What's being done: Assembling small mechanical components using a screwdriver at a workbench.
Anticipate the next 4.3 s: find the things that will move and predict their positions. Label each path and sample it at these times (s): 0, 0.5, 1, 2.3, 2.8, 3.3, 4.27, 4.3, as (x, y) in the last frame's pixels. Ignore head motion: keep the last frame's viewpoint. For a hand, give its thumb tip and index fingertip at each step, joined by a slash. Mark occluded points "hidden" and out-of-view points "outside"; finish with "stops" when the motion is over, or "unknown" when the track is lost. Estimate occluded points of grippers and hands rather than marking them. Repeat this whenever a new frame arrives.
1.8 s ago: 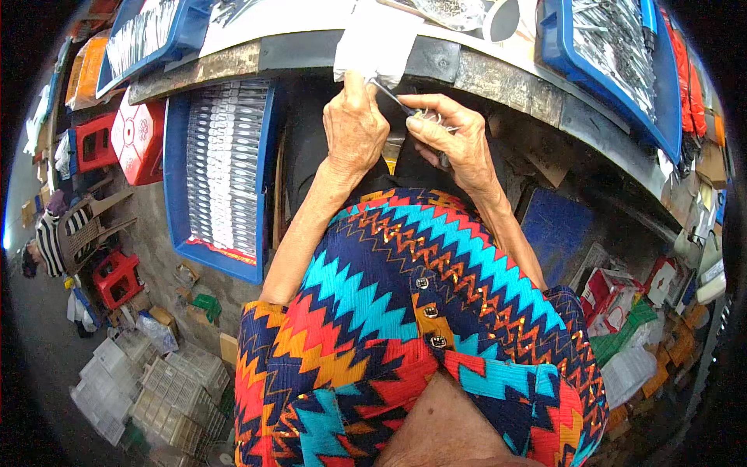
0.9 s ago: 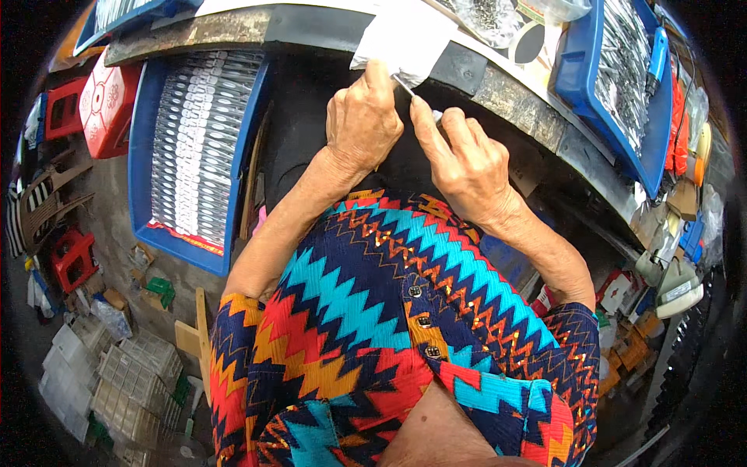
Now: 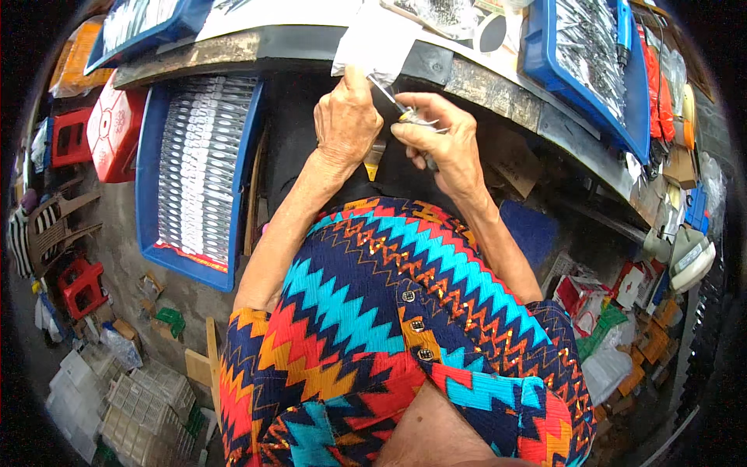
screwdriver with gray wrapped handle: (407, 114) (394, 98) (408, 114) (406, 114) (409, 114) (397, 103) (409, 118) (410, 118)
right hand: (399, 130)/(398, 105) (401, 129)/(396, 101) (400, 130)/(399, 106) (399, 126)/(393, 105) (403, 131)/(396, 104) (412, 131)/(402, 103) (414, 120)/(401, 114) (415, 119)/(401, 114)

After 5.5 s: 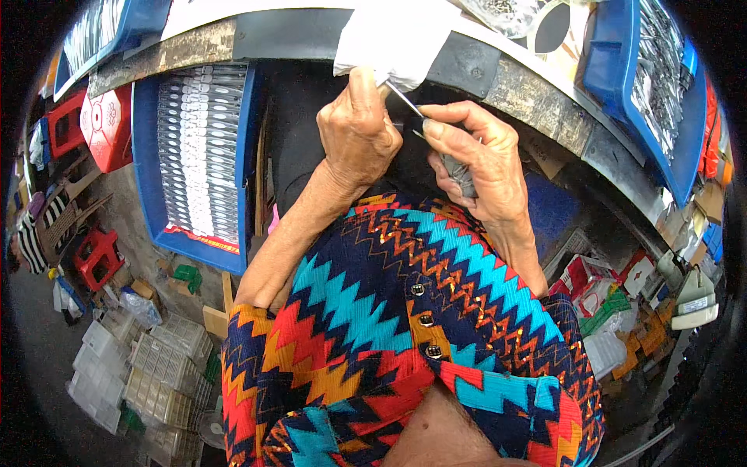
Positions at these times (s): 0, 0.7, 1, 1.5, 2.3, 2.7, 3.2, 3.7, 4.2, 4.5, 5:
screwdriver with gray wrapped handle: (431, 126) (434, 128) (432, 112) (425, 115) (443, 140) (415, 132) stops
metal drawing compass with white head: (381, 81) (380, 75) (378, 67) (379, 74) (395, 74) (273, 119) (177, 187) (188, 173) (199, 169) stops
left hand: (381, 91)/(374, 85) (379, 83)/(375, 62) (379, 78)/(373, 72) (382, 82)/(373, 79) (398, 93)/(380, 76) (279, 130)/(270, 120) (165, 198)/(167, 197) (187, 181)/(186, 181) (192, 169)/(187, 173) (191, 169)/(187, 173) (187, 165)/(181, 170)
right hand: (433, 128)/(422, 117) (446, 112)/(420, 105) (431, 121)/(426, 107) (430, 120)/(423, 113) (437, 134)/(425, 120) (413, 132)/(410, 120) (408, 128)/(407, 118) (408, 125)/(409, 116) stops

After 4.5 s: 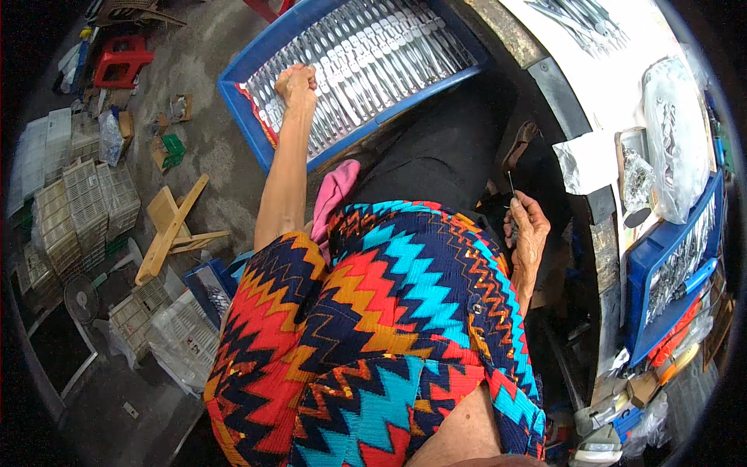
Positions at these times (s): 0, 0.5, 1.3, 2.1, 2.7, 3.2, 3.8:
screwdriver with gray wrapped handle: (514, 203) (514, 203) (511, 202) (499, 196) (498, 196) (499, 194) (508, 211)
metal drawing compass with white head: hidden hidden hidden hidden (579, 29) (583, 59) (582, 117)
left hand: (312, 67)/(303, 66) (312, 61)/(302, 59) (329, 55)/(326, 48) (583, 34)/(581, 23) (578, 36)/(574, 20) (583, 33)/(590, 12) (593, 110)/(586, 106)
right hand: (515, 200)/(515, 194) (515, 202)/(516, 194) (510, 206)/(507, 197) (501, 205)/(495, 193) (497, 203)/(494, 191) (499, 203)/(495, 191) (508, 220)/(502, 214)

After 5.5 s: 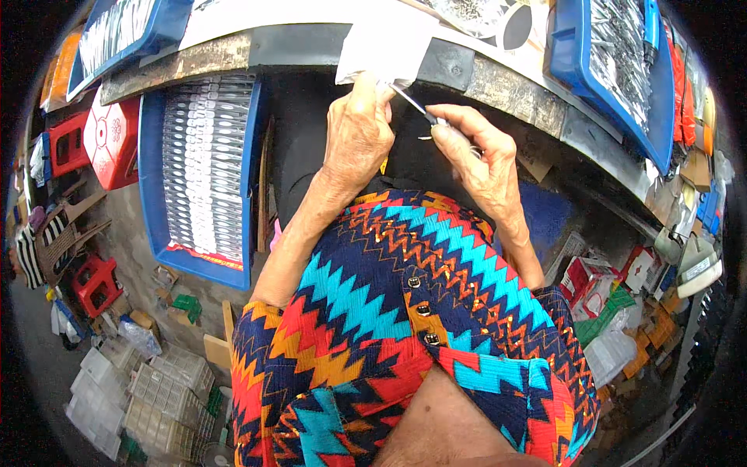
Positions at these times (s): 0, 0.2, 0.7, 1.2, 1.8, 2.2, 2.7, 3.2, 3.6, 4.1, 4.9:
screwdriver with gray wrapped handle: (441, 124) (435, 121) (436, 118) (435, 129) (432, 118) (434, 134) (431, 125) (429, 119) (434, 129) (424, 119) (417, 118)
metal drawing compass with white head: (383, 86) (385, 86) (391, 92) (386, 82) (379, 84) (385, 94) (375, 78) (370, 77) (379, 83) (370, 69) (363, 75)
left hand: (386, 87)/(385, 93) (386, 89)/(383, 90) (393, 102)/(386, 96) (385, 96)/(380, 85) (382, 89)/(377, 81) (384, 106)/(380, 101) (374, 89)/(370, 79) (370, 87)/(366, 78) (380, 93)/(375, 86) (375, 77)/(369, 75) (366, 79)/(358, 82)
right hand: (436, 133)/(432, 115) (437, 141)/(438, 109) (437, 147)/(425, 111) (454, 117)/(424, 110) (427, 143)/(419, 110) (435, 151)/(426, 117) (443, 121)/(427, 110) (414, 128)/(413, 106) (434, 126)/(421, 115) (433, 109)/(415, 101) (413, 127)/(405, 107)

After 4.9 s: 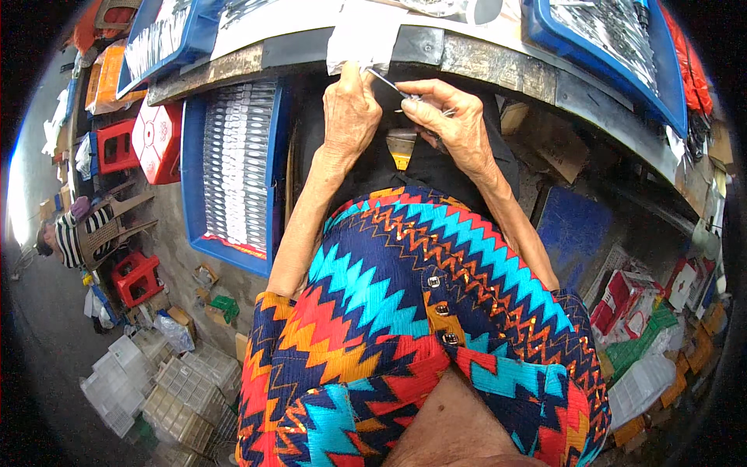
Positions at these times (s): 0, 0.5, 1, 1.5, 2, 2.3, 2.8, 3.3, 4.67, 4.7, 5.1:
metal drawing compass with white head: (364, 71) (368, 70) (378, 67) (388, 72) (383, 70) (379, 66) (381, 70) (381, 73) (376, 81) stops
left hand: (367, 74)/(361, 77) (373, 72)/(365, 78) (382, 76)/(372, 76) (390, 83)/(379, 82) (382, 82)/(375, 76) (380, 77)/(371, 75) (383, 81)/(374, 79) (381, 81)/(375, 78) (374, 85)/(371, 82) stops
right hand: (406, 109)/(400, 93) (407, 105)/(401, 92) (414, 113)/(406, 87) (427, 121)/(404, 90) (419, 92)/(405, 86) (405, 117)/(401, 93) (407, 115)/(399, 92) (398, 109)/(400, 97) (402, 108)/(396, 96) (403, 108)/(396, 98) (409, 98)/(392, 94)

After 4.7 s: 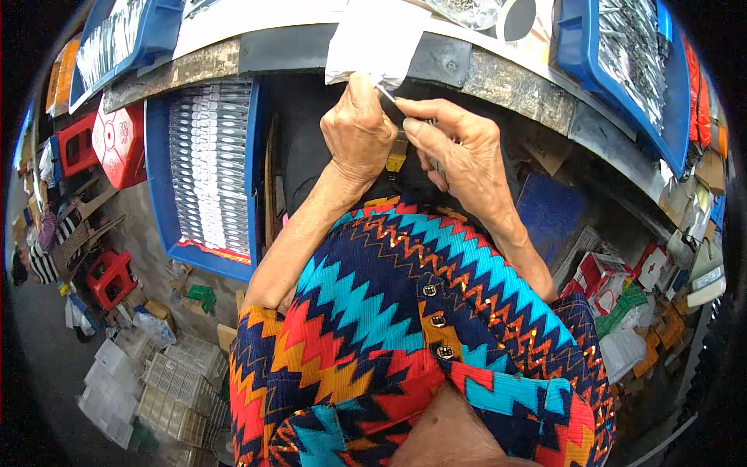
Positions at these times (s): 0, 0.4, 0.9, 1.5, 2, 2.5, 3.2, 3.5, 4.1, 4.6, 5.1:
screwdriver with gray wrapped handle: (410, 119) (424, 131) (425, 116) (425, 118) (417, 109) (425, 122) (418, 119) (419, 137) (362, 125) (356, 122) (369, 118)
metal drawing compass with white head: (375, 83) (373, 76) (364, 75) (367, 75) (372, 75) (377, 81) (372, 75) (363, 82) (319, 135) (325, 132) (340, 128)
left hand: (373, 87)/(370, 86) (372, 90)/(369, 82) (365, 82)/(362, 75) (370, 82)/(362, 78) (374, 85)/(365, 83) (379, 93)/(372, 87) (375, 85)/(368, 79) (369, 91)/(361, 79) (313, 120)/(326, 104) (324, 125)/(321, 100) (353, 139)/(353, 122)
right hand: (413, 127)/(403, 111) (422, 117)/(399, 105) (423, 124)/(408, 104) (412, 127)/(412, 97) (420, 134)/(412, 103) (420, 135)/(415, 109) (404, 136)/(399, 120) (406, 160)/(406, 140) (350, 148)/(352, 136) (342, 146)/(343, 125) (357, 142)/(354, 121)

